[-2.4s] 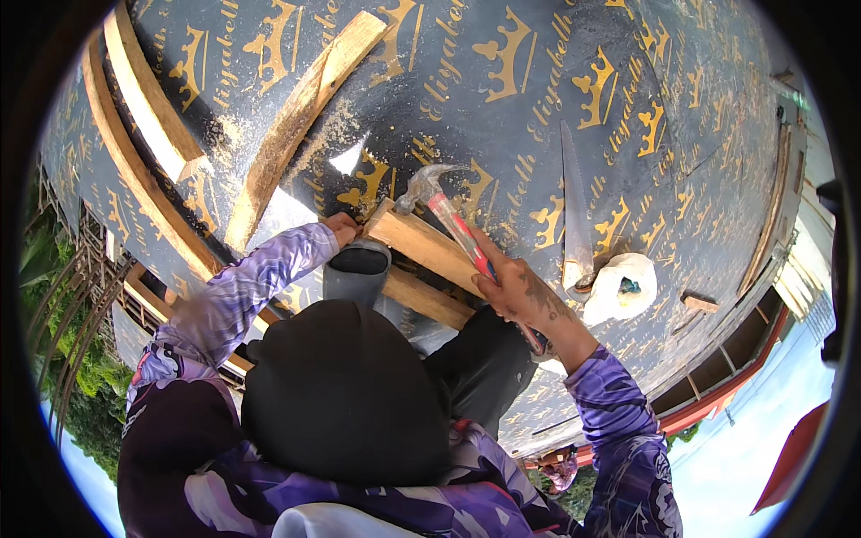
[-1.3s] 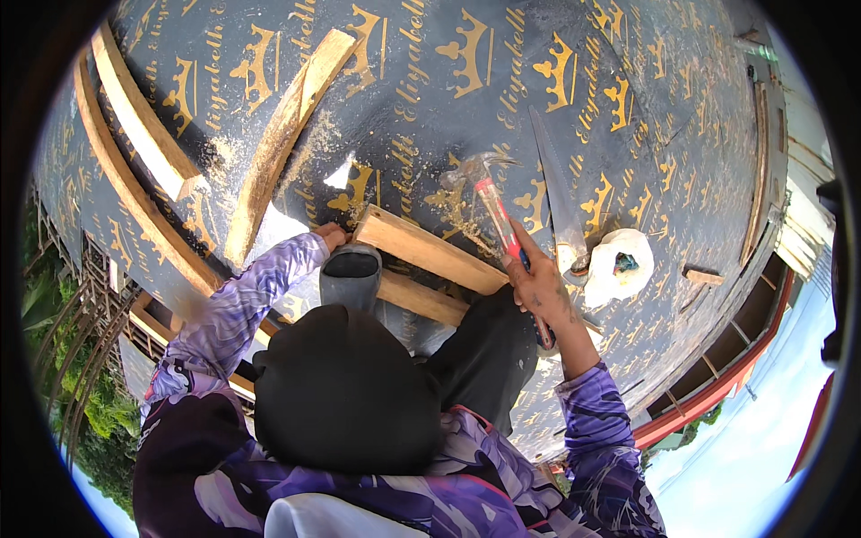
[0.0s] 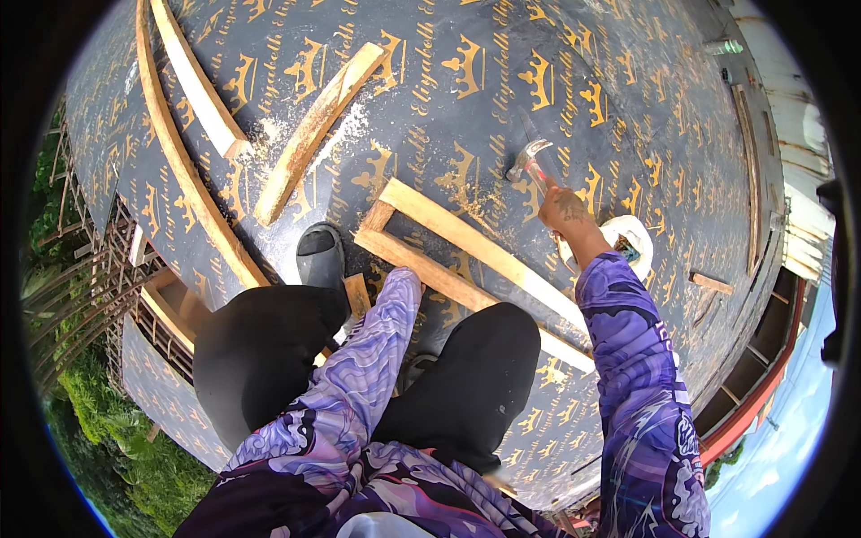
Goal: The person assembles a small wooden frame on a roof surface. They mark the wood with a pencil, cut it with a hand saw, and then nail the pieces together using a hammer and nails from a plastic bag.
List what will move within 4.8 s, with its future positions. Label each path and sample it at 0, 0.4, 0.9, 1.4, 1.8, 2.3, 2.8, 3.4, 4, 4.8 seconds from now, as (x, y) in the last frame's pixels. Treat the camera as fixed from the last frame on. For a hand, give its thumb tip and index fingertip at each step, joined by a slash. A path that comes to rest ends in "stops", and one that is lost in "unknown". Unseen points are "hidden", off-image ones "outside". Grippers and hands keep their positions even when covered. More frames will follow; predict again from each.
claw hammer with red handle: (540, 175) (591, 130) (580, 64) outside outside (451, 73) (443, 87) (441, 96) (424, 87) (409, 76)
narrow rectangular wooden frame: (471, 269) (522, 228) (503, 211) (503, 211) (503, 211) (503, 211) hidden hidden hidden (529, 252)
left hand: (443, 257)/(443, 252) (466, 265)/(467, 258) (157, 324)/(154, 319) (405, 527)/(409, 525) (572, 386)/(574, 382) (477, 241)/(470, 256) unknown
right hand: (547, 205)/(550, 192) (582, 159)/(584, 144) (620, 117)/(628, 71) outside outside (477, 70)/(448, 66) (460, 78)/(434, 86) (457, 91)/(446, 98) (440, 83)/(430, 91) (429, 78)/(429, 79)

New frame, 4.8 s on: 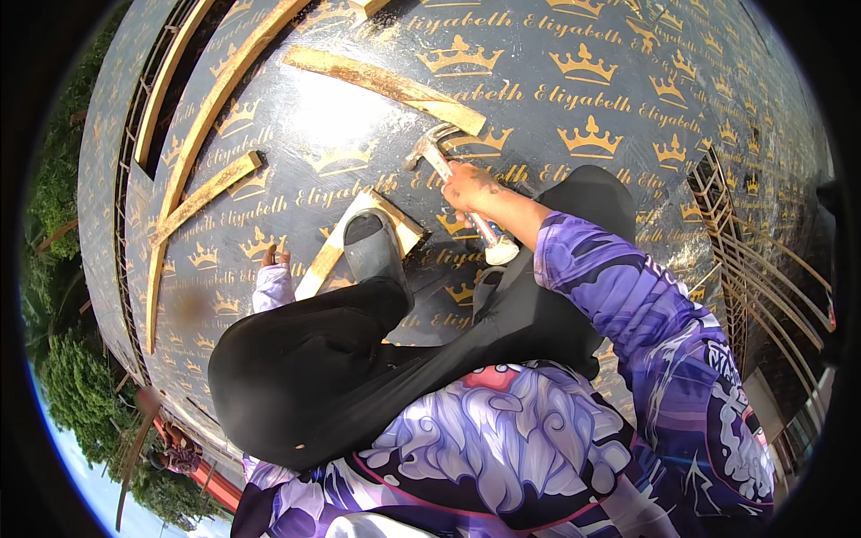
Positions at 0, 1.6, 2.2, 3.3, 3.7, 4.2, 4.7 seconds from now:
claw hammer with red handle: (444, 168) (357, 116) (299, 119) (299, 114) (290, 105) (285, 84) (263, 78)
right hand: (441, 190)/(445, 189) (387, 132)/(375, 108) (322, 113)/(303, 105) (318, 101)/(304, 98) (308, 98)/(291, 94) (310, 88)/(286, 79) (282, 77)/(268, 66)

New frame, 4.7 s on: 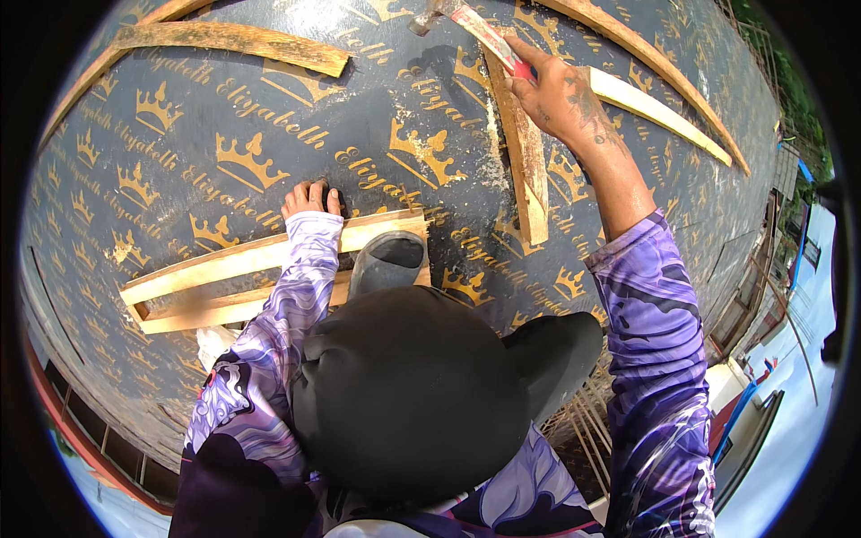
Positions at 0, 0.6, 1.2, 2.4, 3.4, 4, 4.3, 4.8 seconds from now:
claw hammer with red handle: (495, 43) (481, 151) (443, 155) (473, 85) (437, 180) (508, 188) (495, 221) (533, 340)
left hand: (329, 193)/(321, 184) (405, 217)/(403, 188) (411, 194)/(404, 201) (342, 187)/(331, 183) (338, 194)/(327, 190) (330, 185)/(319, 182) (319, 182)/(311, 176) (287, 372)/(280, 359)
right hand: (518, 77)/(512, 42) (509, 184)/(502, 148) (481, 167)/(458, 150) (493, 116)/(486, 77) (476, 191)/(451, 166) (525, 222)/(528, 197) (503, 250)/(510, 226) (535, 367)/(537, 343)

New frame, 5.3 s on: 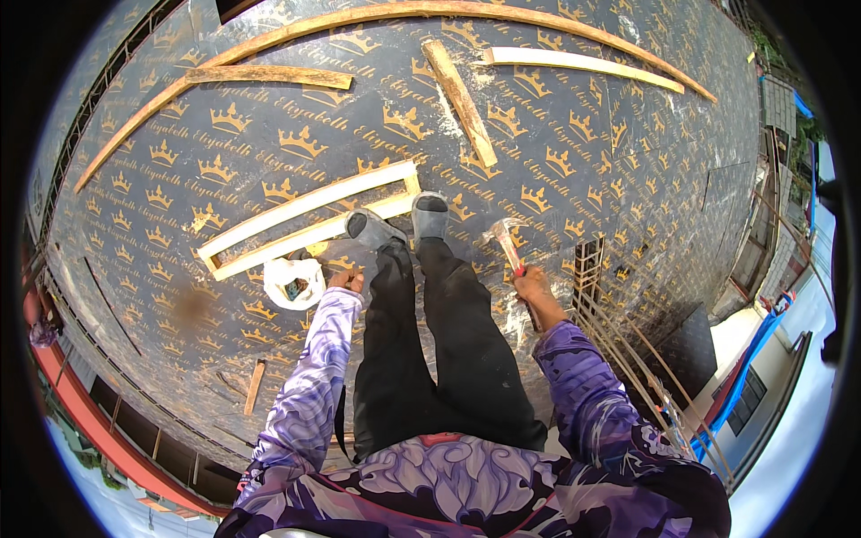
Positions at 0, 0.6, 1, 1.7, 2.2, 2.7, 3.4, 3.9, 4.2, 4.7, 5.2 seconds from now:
claw hammer with red handle: (513, 256) (461, 167) (414, 103) (395, 67) (411, 81) (408, 119) (400, 54) (416, 38) (440, 149) (499, 200) (465, 211)
left hand: (359, 277)/(358, 272) (447, 274)/(442, 259) (472, 272)/(462, 251) (481, 259)/(471, 241) (478, 263)/(470, 245) (478, 267)/(471, 249) (482, 274)/(474, 254) (486, 280)/(478, 258) (478, 285)/(469, 265) (487, 317)/(482, 292) (489, 306)/(482, 284)
right hand: (515, 276)/(520, 277) (460, 186)/(464, 172) (427, 116)/(422, 102) (407, 84)/(406, 64) (423, 98)/(422, 80) (424, 126)/(415, 112) (414, 65)/(409, 48) (412, 53)/(411, 31) (453, 162)/(449, 149) (492, 213)/(493, 213) (460, 225)/(467, 213)

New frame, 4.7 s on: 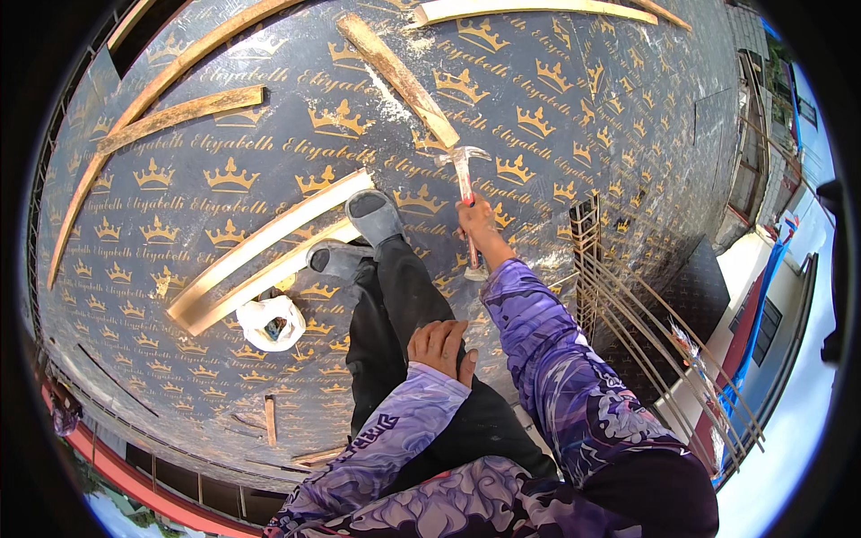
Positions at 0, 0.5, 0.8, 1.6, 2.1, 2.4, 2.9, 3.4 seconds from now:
claw hammer with red handle: (465, 186) (429, 207) (401, 202) (421, 192) (329, 79) (361, 157) (357, 160) (384, 156)
left hand: (475, 352)/(463, 322) (472, 348)/(459, 317) (475, 347)/(460, 316) (480, 342)/(468, 311) (481, 331)/(467, 296) (474, 325)/(459, 288) (487, 326)/(471, 290) (486, 332)/(468, 303)
right hand: (460, 203)/(462, 201) (425, 226)/(432, 208) (400, 219)/(401, 201) (417, 210)/(427, 192) (350, 106)/(339, 68) (382, 166)/(370, 154) (374, 160)/(359, 144) (403, 170)/(400, 159)

